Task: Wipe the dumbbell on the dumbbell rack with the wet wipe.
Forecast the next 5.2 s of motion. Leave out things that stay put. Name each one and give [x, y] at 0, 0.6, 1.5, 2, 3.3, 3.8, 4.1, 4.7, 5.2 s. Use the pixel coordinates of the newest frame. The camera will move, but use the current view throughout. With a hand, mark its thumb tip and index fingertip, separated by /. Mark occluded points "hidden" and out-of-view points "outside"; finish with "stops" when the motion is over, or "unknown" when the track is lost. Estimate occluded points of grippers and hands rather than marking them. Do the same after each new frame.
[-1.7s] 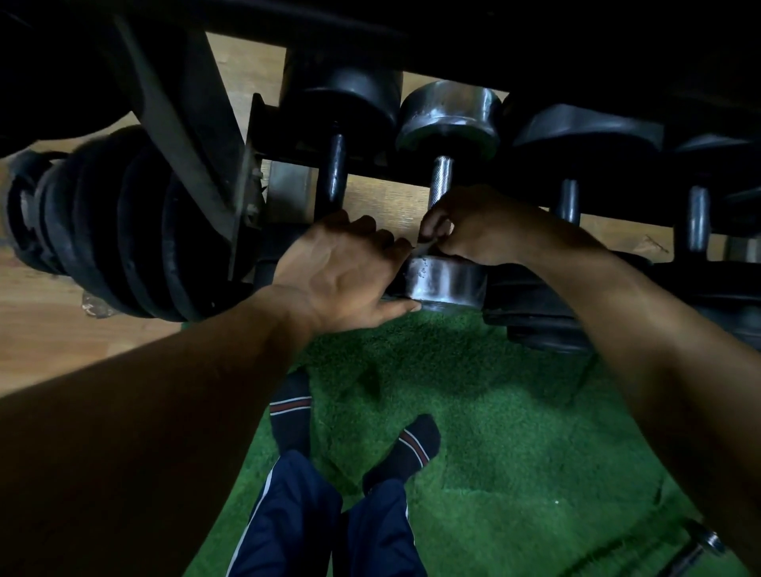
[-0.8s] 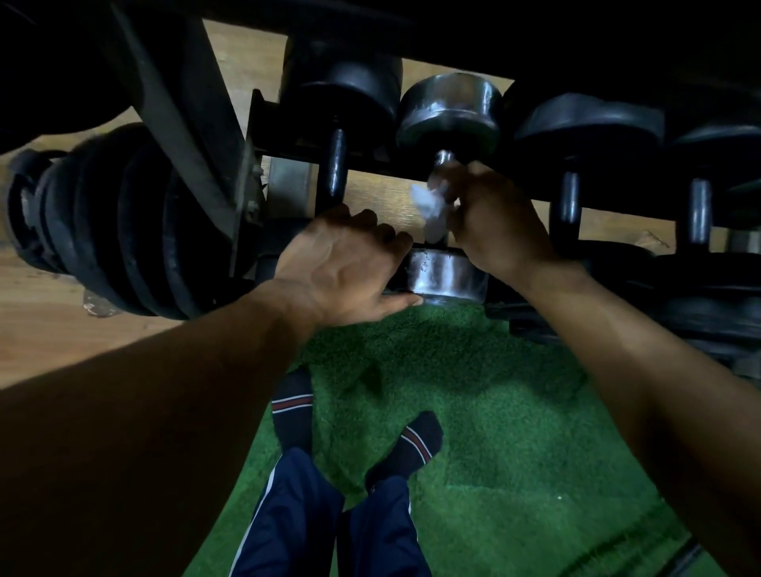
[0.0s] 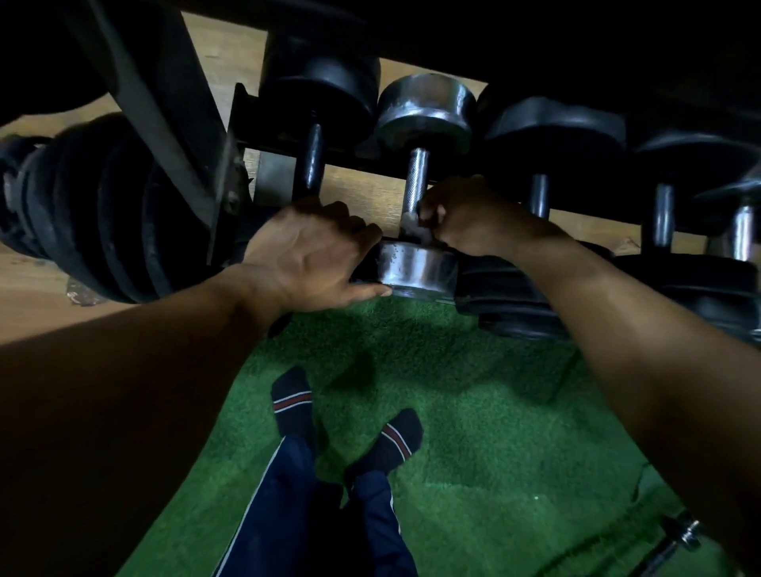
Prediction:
white wet wipe: [415, 226] [496, 188] [523, 161] [566, 187] [557, 191] [549, 178] [541, 222] [548, 222] [539, 221]
left hand: [392, 287]/[372, 229] [387, 293]/[352, 255] [549, 242]/[496, 251] [548, 245]/[503, 244] stops
right hand: [433, 221]/[425, 220] [521, 193]/[512, 193] [549, 174]/[541, 177] [590, 191]/[578, 190] [560, 198]/[557, 206] [550, 176]/[553, 198] [544, 229]/[556, 237] [545, 231]/[543, 229] [542, 229]/[535, 230]

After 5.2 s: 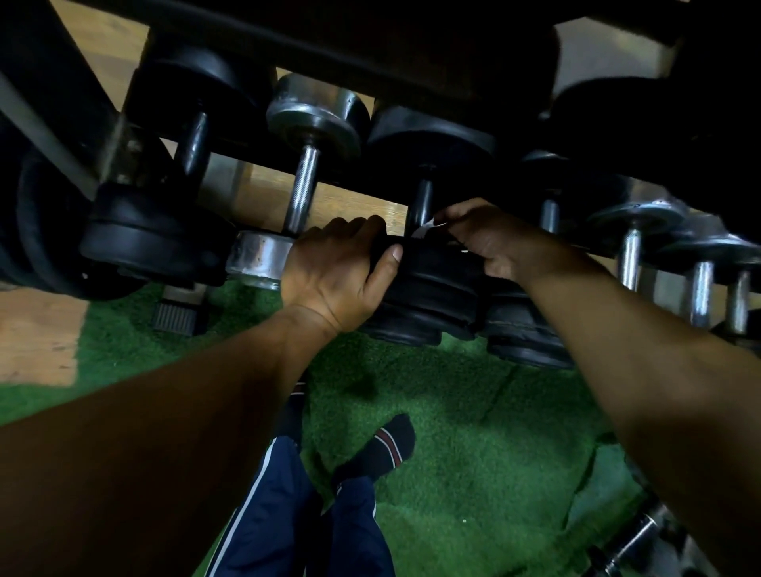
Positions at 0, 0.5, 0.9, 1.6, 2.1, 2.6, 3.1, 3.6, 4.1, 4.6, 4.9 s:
white wet wipe: [426, 227] [408, 195] [408, 207] [409, 228] [407, 224] [405, 220] [444, 208] [439, 230] [465, 226] [534, 240] [562, 229]
left hand: [396, 242]/[372, 242] [397, 243]/[372, 241] [396, 244]/[373, 239] [397, 242]/[372, 241] [397, 243]/[372, 243] [396, 243]/[371, 243] [396, 242]/[373, 243] [398, 243]/[374, 239] [400, 245]/[373, 234] [432, 268]/[419, 242] [546, 311]/[519, 251]
right hand: [427, 234]/[424, 236] [401, 190]/[410, 187] [410, 207]/[412, 207] [423, 227]/[411, 233] [440, 229]/[432, 232] [446, 228]/[434, 218] [448, 227]/[450, 217] [443, 235]/[444, 237] [471, 221]/[469, 223] [542, 235]/[543, 233] [579, 231]/[571, 221]

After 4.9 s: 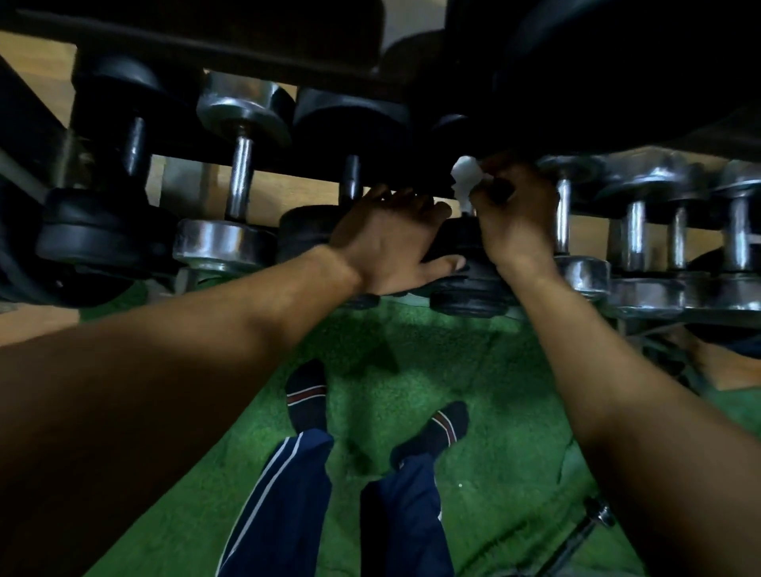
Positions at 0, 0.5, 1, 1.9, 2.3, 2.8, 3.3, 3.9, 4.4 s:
white wet wipe: [466, 180] [505, 186] [472, 213] [464, 181] [480, 165] [487, 186] [485, 191] [486, 205] hidden
left hand: [457, 256]/[435, 207] [477, 271]/[452, 207] [476, 268]/[441, 214] [477, 269]/[440, 216] [479, 271]/[442, 218] [477, 268]/[440, 216] [478, 268]/[439, 215] [477, 270]/[436, 220] [477, 268]/[433, 219]
right hand: [479, 179]/[474, 172] [512, 189]/[518, 181] [473, 215]/[465, 218] [482, 182]/[473, 176] [489, 179]/[479, 177] [493, 190]/[490, 199] [495, 193]/[497, 203] [485, 203]/[480, 208] [492, 197]/[486, 206]

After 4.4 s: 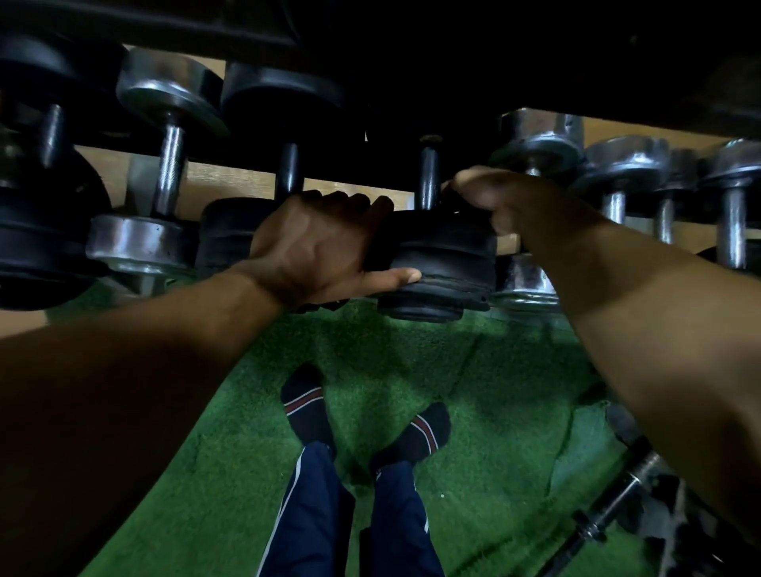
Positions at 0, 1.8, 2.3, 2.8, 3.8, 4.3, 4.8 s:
white wet wipe: hidden hidden [446, 196] [466, 203] [567, 210] [560, 228] [542, 219]
right hand: [451, 190]/[444, 200] [444, 195]/[444, 199] [452, 203]/[441, 197] [475, 205]/[473, 193] [570, 215]/[567, 199] [567, 218]/[557, 218] [538, 223]/[526, 225]

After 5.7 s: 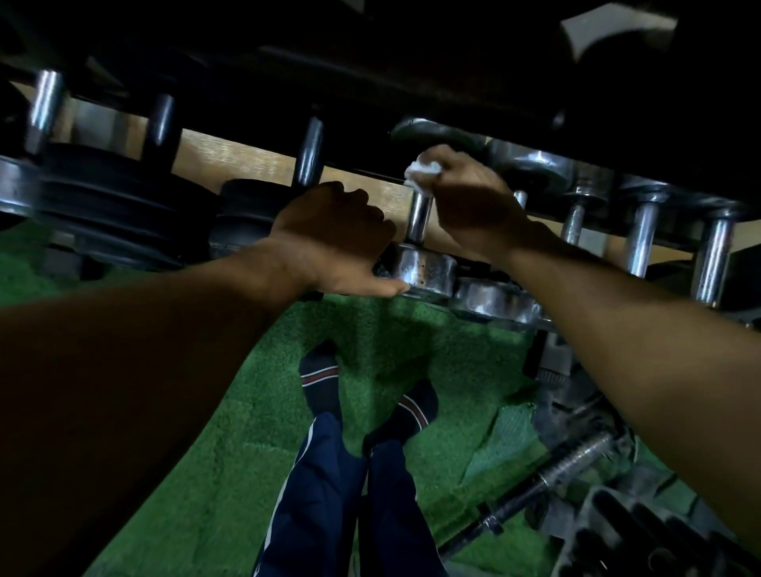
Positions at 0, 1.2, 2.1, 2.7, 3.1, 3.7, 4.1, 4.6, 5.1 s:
white wet wipe: [422, 174] [429, 227] [434, 227] hidden hidden [402, 217] [431, 233] [438, 204] [438, 219]
right hand: [443, 193]/[416, 170] [441, 226]/[445, 229] [435, 239]/[438, 239] unknown

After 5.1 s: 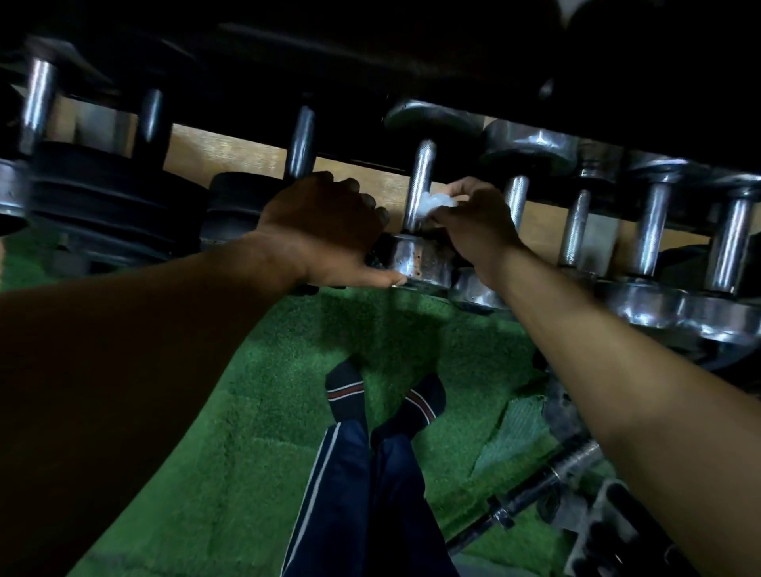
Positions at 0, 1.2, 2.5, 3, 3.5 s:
white wet wipe: [434, 207] [496, 231] [508, 246] [501, 225] [521, 183]
left hand: [408, 279]/[378, 216] [408, 283]/[378, 220] [505, 307]/[469, 260] [506, 309]/[469, 257] [511, 310]/[468, 258]
right hand: [430, 212]/[439, 206] [511, 206]/[509, 225] [510, 245]/[507, 240] [509, 233]/[495, 229] [550, 201]/[531, 179]

